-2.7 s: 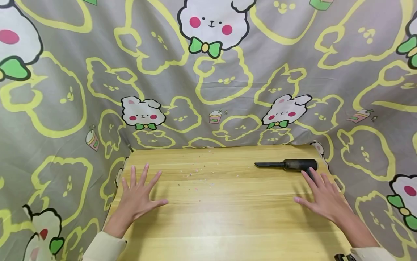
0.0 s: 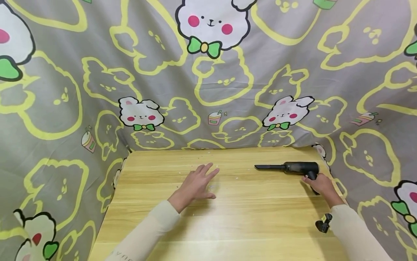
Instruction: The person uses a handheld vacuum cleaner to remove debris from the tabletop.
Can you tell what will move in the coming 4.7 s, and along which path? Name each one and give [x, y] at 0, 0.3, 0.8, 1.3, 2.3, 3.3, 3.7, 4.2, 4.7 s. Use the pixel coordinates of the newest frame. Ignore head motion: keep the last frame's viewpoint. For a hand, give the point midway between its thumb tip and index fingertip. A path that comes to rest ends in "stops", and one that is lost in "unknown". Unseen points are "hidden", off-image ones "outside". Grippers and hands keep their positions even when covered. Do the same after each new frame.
black handheld vacuum cleaner: [295, 167] [295, 167] [294, 167] [293, 169] [293, 171] [286, 172] [284, 175] [290, 179] [291, 182]
left hand: [218, 185] [223, 185] [228, 185] [235, 183] [250, 180] [259, 177] [259, 175] [262, 177] [264, 177]
right hand: [312, 182] [313, 185] [314, 185] [313, 185] [312, 187] [302, 191] [301, 194] [302, 196] [302, 202]

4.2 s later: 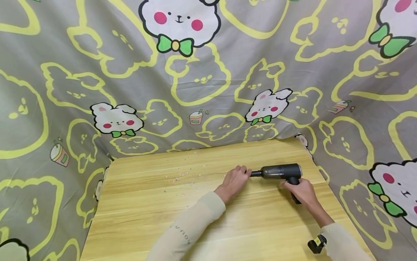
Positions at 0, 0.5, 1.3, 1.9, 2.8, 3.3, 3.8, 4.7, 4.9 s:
black handheld vacuum cleaner: [274, 172] [276, 175] [280, 179] [280, 178] [275, 174] [272, 174] [269, 175] [263, 179] [262, 180]
left hand: [249, 172] [251, 172] [255, 175] [257, 173] [252, 170] [248, 171] [245, 173] [239, 180] [237, 182]
right hand: [288, 187] [288, 193] [290, 198] [290, 197] [286, 193] [284, 191] [282, 191] [277, 196] [276, 197]

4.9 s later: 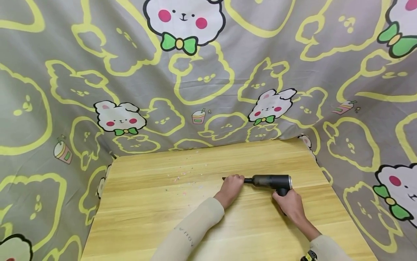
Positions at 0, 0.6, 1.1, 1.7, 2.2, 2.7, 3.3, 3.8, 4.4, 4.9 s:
black handheld vacuum cleaner: [265, 181] [257, 185] [253, 187] [249, 189] [244, 191] [239, 194] [231, 199] [234, 201] [246, 196] [244, 191]
left hand: [239, 182] [232, 188] [228, 190] [223, 193] [219, 195] [213, 200] [206, 204] [209, 204] [220, 195] [220, 192]
right hand: [278, 198] [272, 201] [268, 203] [264, 204] [259, 206] [254, 208] [246, 212] [249, 214] [259, 212] [258, 207]

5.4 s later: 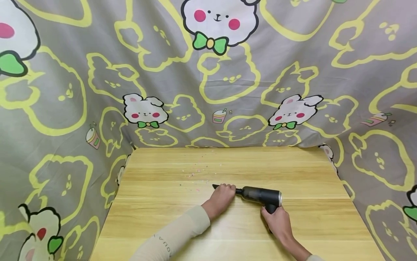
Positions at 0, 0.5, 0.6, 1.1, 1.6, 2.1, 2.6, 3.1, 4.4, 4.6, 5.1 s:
black handheld vacuum cleaner: [254, 194] [251, 194] [251, 193] [255, 189] [257, 186] [255, 182] [258, 180] [259, 179] [253, 172] stops
left hand: [230, 192] [227, 192] [228, 191] [231, 186] [233, 182] [232, 179] [235, 176] [236, 174] [233, 168] [232, 167] [232, 164]
right hand: [267, 212] [264, 212] [264, 211] [266, 208] [268, 204] [265, 201] [266, 199] [266, 197] [261, 190] [261, 190] [260, 187]

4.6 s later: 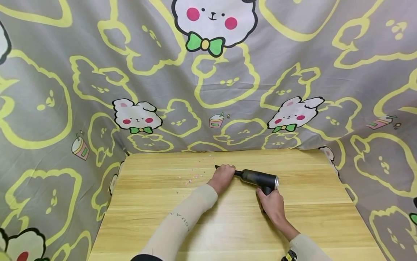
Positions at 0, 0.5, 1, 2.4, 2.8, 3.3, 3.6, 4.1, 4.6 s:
black handheld vacuum cleaner: [253, 178] [252, 175] [251, 171] [246, 164] [243, 162] [237, 161] [234, 159] [231, 158] [226, 158]
left hand: [231, 173] [231, 169] [230, 166] [225, 161] [222, 160] [217, 159] [213, 158] [210, 158] [205, 158]
right hand: [261, 197] [260, 193] [258, 188] [252, 180] [250, 177] [245, 175] [242, 173] [240, 172] [236, 171]

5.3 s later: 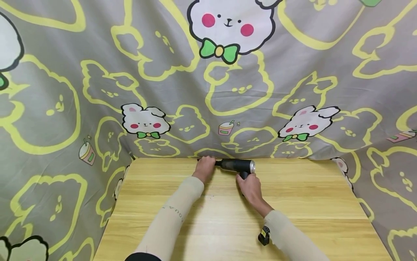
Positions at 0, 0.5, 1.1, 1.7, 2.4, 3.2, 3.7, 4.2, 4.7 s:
black handheld vacuum cleaner: [232, 165] [236, 163] [235, 164] [232, 162] [228, 156] [230, 154] [237, 155] [237, 158] [236, 160]
left hand: [211, 164] [215, 164] [215, 163] [212, 161] [209, 164] [212, 164] [218, 167] [219, 169] [217, 172]
right hand: [243, 178] [248, 176] [247, 177] [245, 174] [243, 165] [248, 160] [255, 163] stops

